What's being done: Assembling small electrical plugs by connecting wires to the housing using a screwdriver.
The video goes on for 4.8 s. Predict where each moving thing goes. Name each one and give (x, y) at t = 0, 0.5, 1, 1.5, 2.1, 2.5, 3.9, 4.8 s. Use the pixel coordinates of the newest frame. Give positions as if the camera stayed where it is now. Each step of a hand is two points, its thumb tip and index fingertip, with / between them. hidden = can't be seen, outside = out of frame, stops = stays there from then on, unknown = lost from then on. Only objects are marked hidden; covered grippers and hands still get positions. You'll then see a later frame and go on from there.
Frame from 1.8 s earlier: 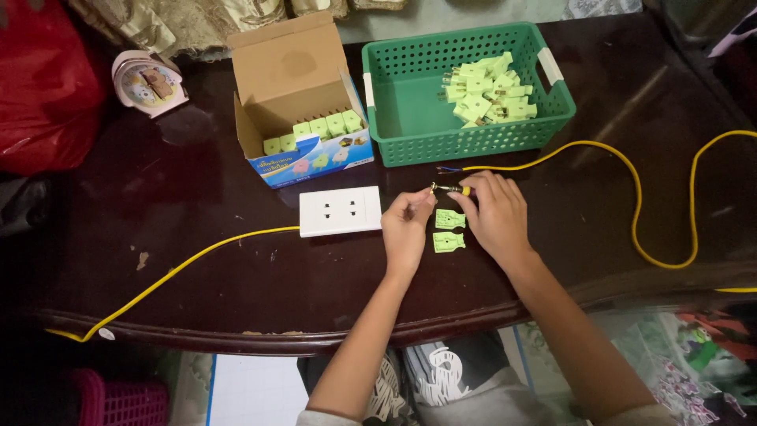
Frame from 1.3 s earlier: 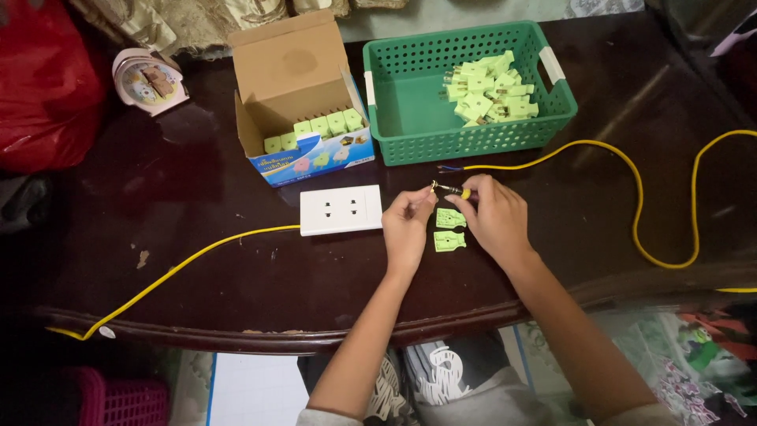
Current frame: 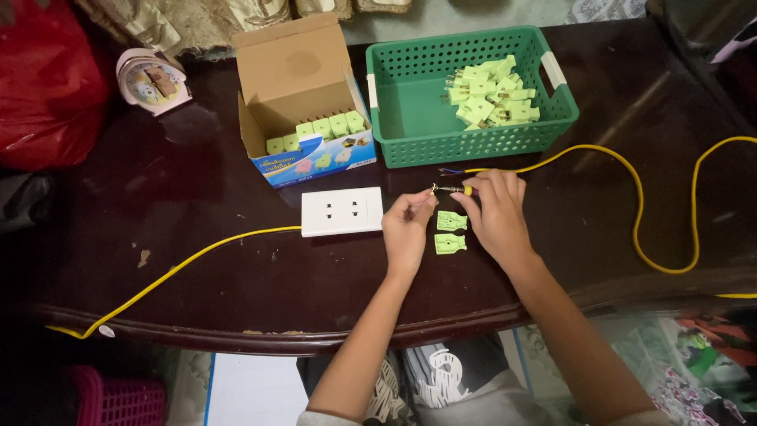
maroon and yellow screwdriver: (466, 191) (469, 190) (484, 182) (495, 150) (498, 156) stops
yellow electrical cable: (615, 155) (615, 155) (615, 155) (615, 155) (616, 155) (616, 171) (624, 171) (626, 171)
left hand: (434, 199)/(433, 192) (431, 197)/(431, 191) (433, 198)/(431, 192) (441, 201)/(436, 198) (438, 201)/(434, 192) (434, 204)/(429, 188) (427, 204)/(427, 193) (415, 206)/(415, 211)
right hand: (454, 196)/(466, 187) (454, 196)/(468, 187) (471, 185)/(483, 178) (485, 153)/(498, 147) (469, 174)/(479, 173) (471, 187)/(469, 191) (473, 199)/(474, 199) (472, 200)/(473, 202)

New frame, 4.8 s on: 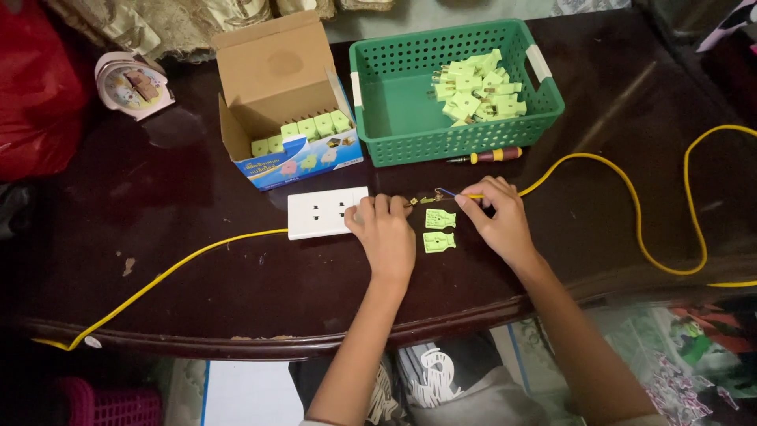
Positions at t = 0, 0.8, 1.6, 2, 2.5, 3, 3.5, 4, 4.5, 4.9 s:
small brass plug prong: (429, 199) (430, 196) (428, 200) (426, 204) (432, 216) (436, 214) (435, 213) (429, 216) stops
left hand: (403, 205)/(403, 210) (422, 194)/(422, 175) (420, 199)/(424, 187) (415, 203)/(425, 197) (420, 213)/(425, 217) (442, 228)/(445, 204) (436, 226)/(441, 205) (422, 213)/(426, 212) (414, 213)/(419, 220) (411, 214)/(416, 221)
right hand: (459, 197)/(460, 200) (458, 200)/(457, 201) (448, 208)/(444, 211) (453, 211)/(452, 210) (457, 216)/(457, 218) (457, 214)/(456, 215) (458, 213)/(457, 213) (454, 217)/(454, 217) (448, 223)/(449, 213) (448, 223)/(448, 212)

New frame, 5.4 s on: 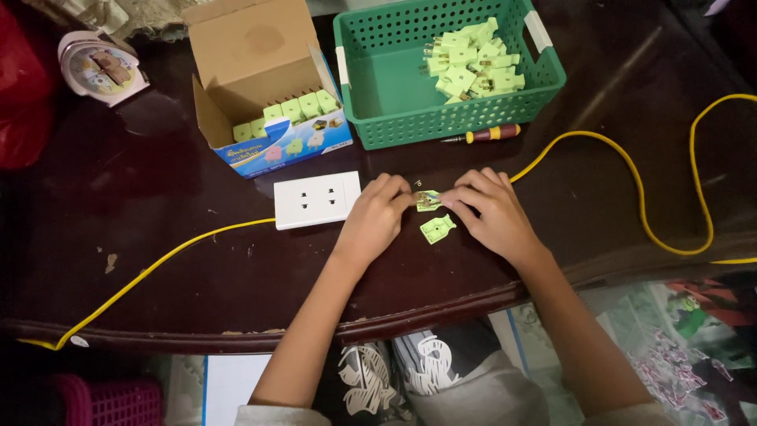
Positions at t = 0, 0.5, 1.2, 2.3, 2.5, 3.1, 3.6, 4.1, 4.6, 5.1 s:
light green plug housing half: (428, 201) (428, 201) (427, 200) (428, 197) (430, 201) (434, 200) (436, 201) (437, 207) (435, 205) (442, 169)
light green plug housing half: (436, 228) (436, 228) (436, 228) (428, 213) (429, 196) (433, 196) (435, 198) (436, 204) (434, 202) (441, 166)
left hand: (404, 201)/(412, 207) (407, 204)/(416, 209) (405, 207)/(413, 212) (428, 225)/(428, 203) (432, 207)/(429, 185) (433, 208)/(430, 195) (431, 209)/(428, 196) (425, 213)/(430, 198) (431, 213)/(429, 196) (420, 187)/(414, 187)
right hand: (447, 203)/(447, 202) (446, 204)/(444, 205) (446, 204)/(443, 204) (447, 204)/(447, 208) (449, 205)/(446, 207) (451, 202)/(450, 193) (447, 207)/(443, 198) (443, 213)/(439, 199) (441, 209)/(439, 204) (446, 174)/(454, 169)

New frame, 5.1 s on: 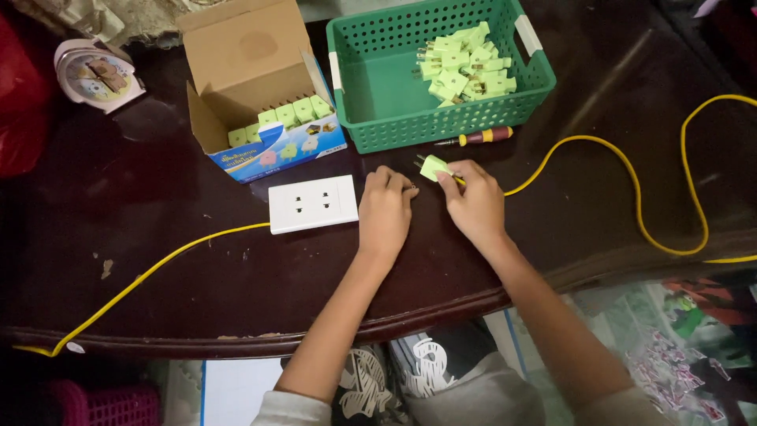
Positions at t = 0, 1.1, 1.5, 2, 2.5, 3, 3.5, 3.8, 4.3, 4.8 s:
yellow electrical cable: (610, 148) (601, 149) (602, 148) (601, 148) (600, 146) (596, 146) (593, 154) (585, 164) (579, 174) (589, 170)
light green plug housing half: (435, 170) (423, 176) (426, 169) (426, 170) (426, 169) (426, 166) (413, 168) (395, 177) (379, 181) (402, 175)
light green plug housing half: (435, 168) (423, 174) (426, 168) (426, 169) (427, 168) (427, 164) (413, 167) (396, 177) (380, 181) (403, 175)
left hand: (414, 189)/(408, 189) (428, 175)/(411, 164) (428, 177)/(416, 159) (415, 176)/(411, 178) (404, 178)/(420, 181) (430, 191)/(426, 168) (411, 193)/(408, 168) (401, 183)/(399, 175) (378, 191)/(380, 186) (399, 175)/(407, 174)
right hand: (440, 176)/(448, 171) (433, 180)/(430, 177) (438, 173)/(431, 168) (437, 173)/(431, 165) (438, 170)/(432, 162) (439, 170)/(434, 160) (417, 184)/(417, 168) (406, 201)/(403, 189) (405, 176)/(410, 172) (409, 166)/(412, 164)

